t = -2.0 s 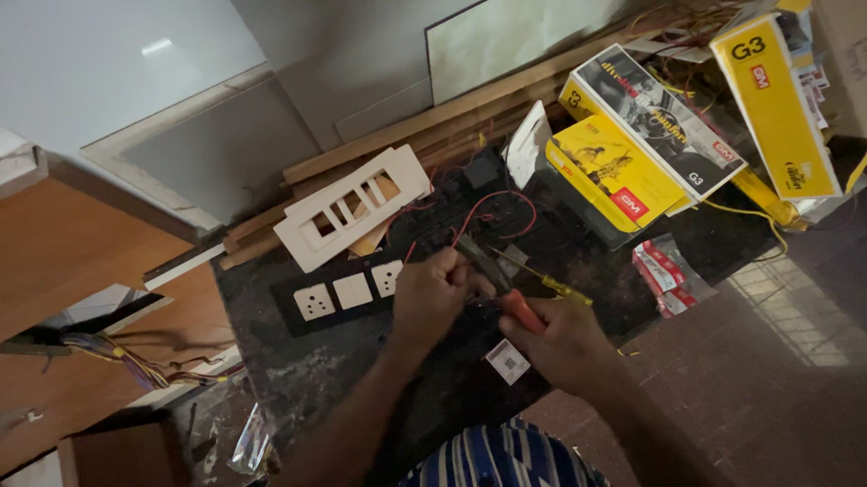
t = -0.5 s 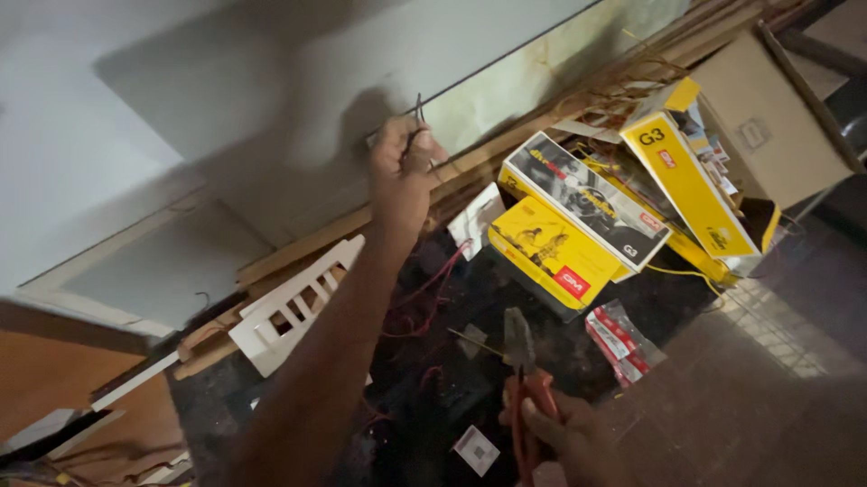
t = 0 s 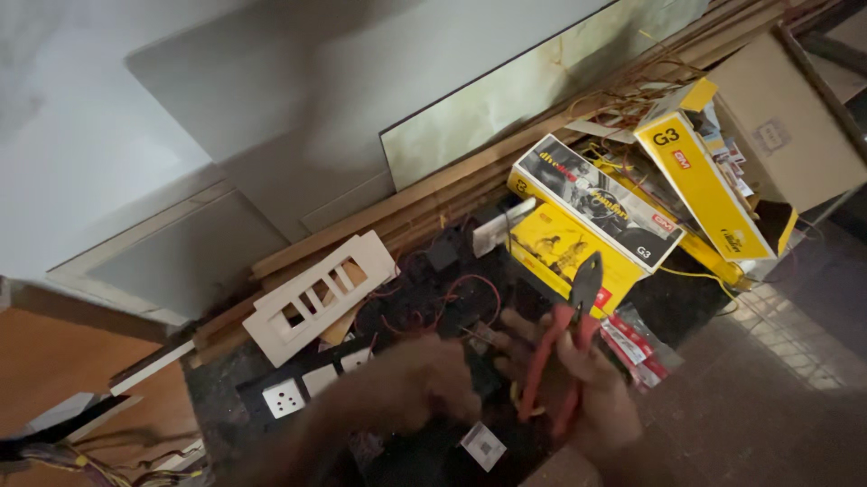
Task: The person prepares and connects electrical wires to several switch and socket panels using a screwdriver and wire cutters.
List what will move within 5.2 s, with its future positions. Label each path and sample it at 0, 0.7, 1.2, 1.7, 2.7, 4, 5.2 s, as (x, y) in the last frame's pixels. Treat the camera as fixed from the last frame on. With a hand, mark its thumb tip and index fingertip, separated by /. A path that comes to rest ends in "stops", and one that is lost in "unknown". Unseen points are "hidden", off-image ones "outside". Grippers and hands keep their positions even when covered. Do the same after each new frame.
red-handled pliers: (569, 331) (521, 276) (668, 234) (525, 289) (504, 363) (474, 373) (518, 327)
black wire: (467, 331) (425, 319) (447, 231) (386, 267) (357, 253) (363, 261) (363, 258)
left hand: (435, 404)/(461, 415) (404, 378)/(416, 375) (289, 222)/(286, 220) (489, 297)/(516, 273) (448, 322)/(456, 322) (443, 354)/(438, 352) (445, 362)/(445, 358)
right hand: (570, 338)/(546, 312) (521, 271)/(503, 252) (671, 207)/(661, 211) (492, 294)/(484, 284) (493, 405)/(488, 380) (482, 405)/(497, 382) (529, 350)/(550, 321)

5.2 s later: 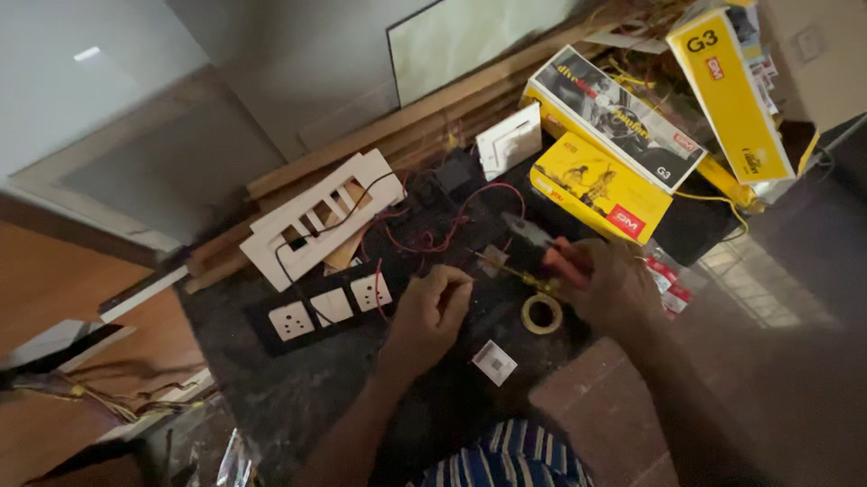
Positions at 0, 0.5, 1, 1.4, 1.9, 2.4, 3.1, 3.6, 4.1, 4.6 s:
red-handled pliers: (550, 250) (550, 225) (572, 242) stops
yellow screwdriver: (522, 275) (522, 275) (533, 239) (549, 226) (558, 236) (526, 295) (499, 283) (506, 277) (506, 284) (487, 301)
black wire: (379, 177) (390, 177) (391, 178) (388, 188) (377, 211) (372, 212) (384, 215) (378, 213) stops
left hand: (467, 287)/(465, 284) (471, 290)/(468, 281) (480, 291)/(479, 286) (474, 290)/(477, 285) (483, 296)/(482, 287) (479, 305)/(478, 302) (472, 309)/(472, 307) stops
right hand: (550, 278)/(572, 249) (542, 273)/(553, 246) (548, 274)/(552, 264) (552, 260)/(554, 264) (545, 269)/(546, 254) (503, 299)/(505, 295) (490, 301)/(490, 322) (497, 295)/(499, 306) (493, 302)/(492, 309) (487, 297)/(498, 297)

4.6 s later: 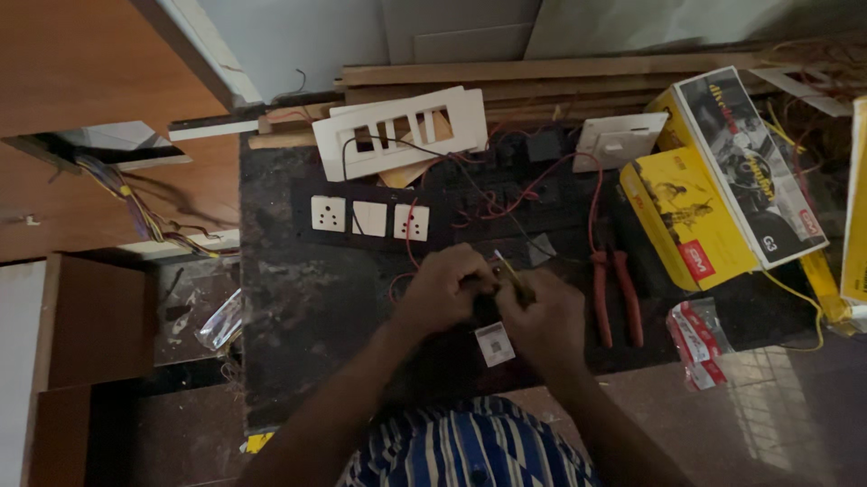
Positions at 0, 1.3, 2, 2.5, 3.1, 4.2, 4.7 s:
yellow screwdriver: (516, 279) (549, 262) (576, 283) (577, 263) (510, 260) (516, 262) (515, 256)
black wire: (444, 156) (447, 162) (448, 159) (443, 159) (443, 161) (434, 158) (428, 163)
left hand: (491, 288)/(489, 283) (512, 311)/(500, 314) (514, 311)/(503, 326) (513, 305)/(503, 326) (512, 305)/(504, 331) (511, 302)/(505, 325) (513, 302)/(507, 321)
right hand: (509, 283)/(519, 289) (530, 294)/(534, 282) (574, 293)/(578, 266) (569, 275)/(567, 255) (519, 270)/(523, 242) (527, 285)/(537, 266) (527, 274)/(532, 260)

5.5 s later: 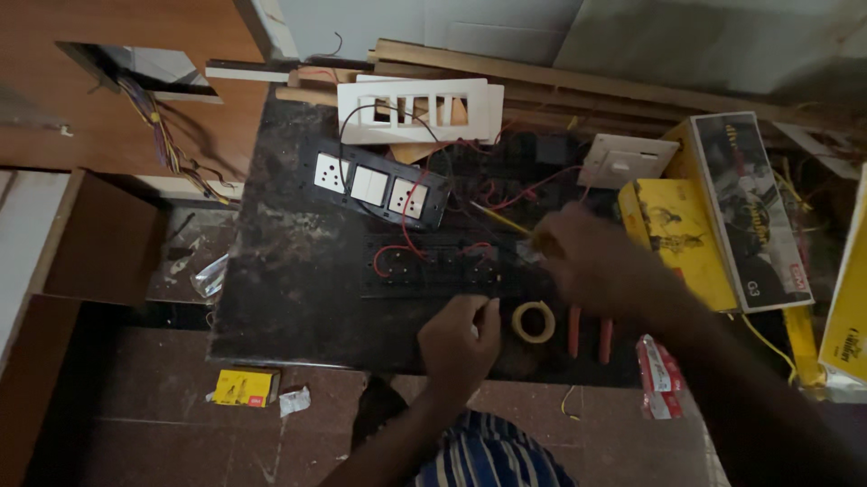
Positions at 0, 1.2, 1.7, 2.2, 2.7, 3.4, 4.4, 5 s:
yellow screwdriver: (518, 227) (507, 247) (554, 262) (547, 259) (526, 261) (524, 254) (501, 250) (500, 247)
right hand: (536, 253)/(538, 243) (495, 281)/(503, 280) (553, 273)/(562, 255) (542, 271)/(552, 256) (529, 272)/(521, 262) (522, 261)/(562, 277) (508, 258)/(527, 258) (504, 254)/(529, 255)

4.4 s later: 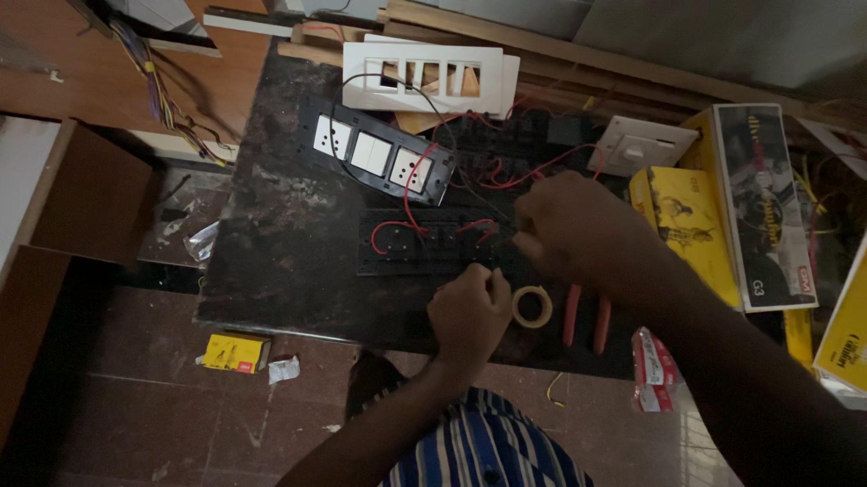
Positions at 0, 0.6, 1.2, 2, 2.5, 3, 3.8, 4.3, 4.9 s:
black wire: (440, 116) (441, 116) (435, 126) (437, 132) (438, 129) (436, 130) (433, 130) (438, 138) (443, 137)
left hand: (498, 271)/(486, 287) (498, 270)/(486, 285) (491, 269)/(480, 281) (491, 264)/(480, 276) (493, 265)/(481, 274) (495, 260)/(489, 273) (496, 261)/(483, 256) (495, 277)/(492, 237) (497, 267)/(490, 239)
right hand: (523, 242)/(542, 243) (519, 237)/(545, 240) (526, 242)/(548, 237) (507, 240)/(510, 230) (509, 244)/(528, 235) (514, 242)/(529, 232) (517, 239)/(524, 222) (511, 239)/(522, 207) (526, 244)/(526, 224)

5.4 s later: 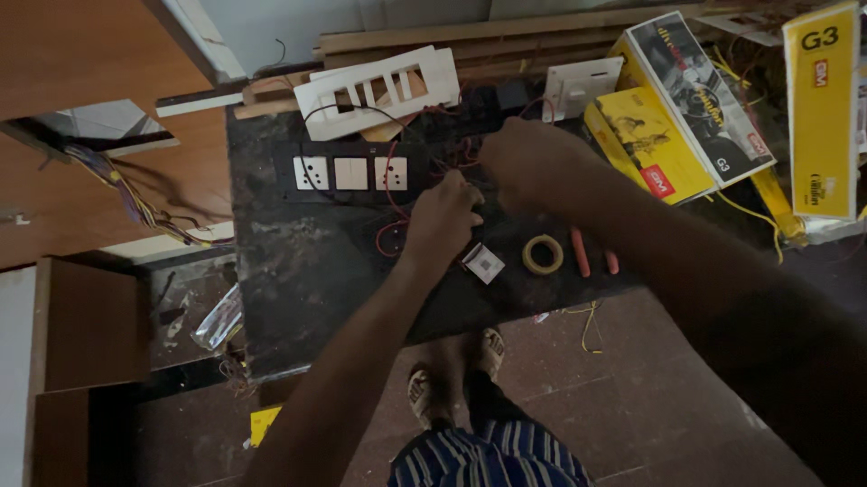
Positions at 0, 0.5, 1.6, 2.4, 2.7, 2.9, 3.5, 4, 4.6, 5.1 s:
yellow screwdriver: (485, 183) (482, 185) (501, 195) (485, 187) (484, 182) (478, 179) hidden hidden hidden hidden
right hand: (517, 193)/(514, 181) (494, 191)/(502, 176) (501, 184)/(513, 168) (495, 191)/(513, 175) (492, 181)/(507, 160) (490, 189)/(495, 178) (498, 197)/(508, 172) (484, 189)/(512, 163) (486, 199)/(489, 190) (500, 198)/(503, 190)

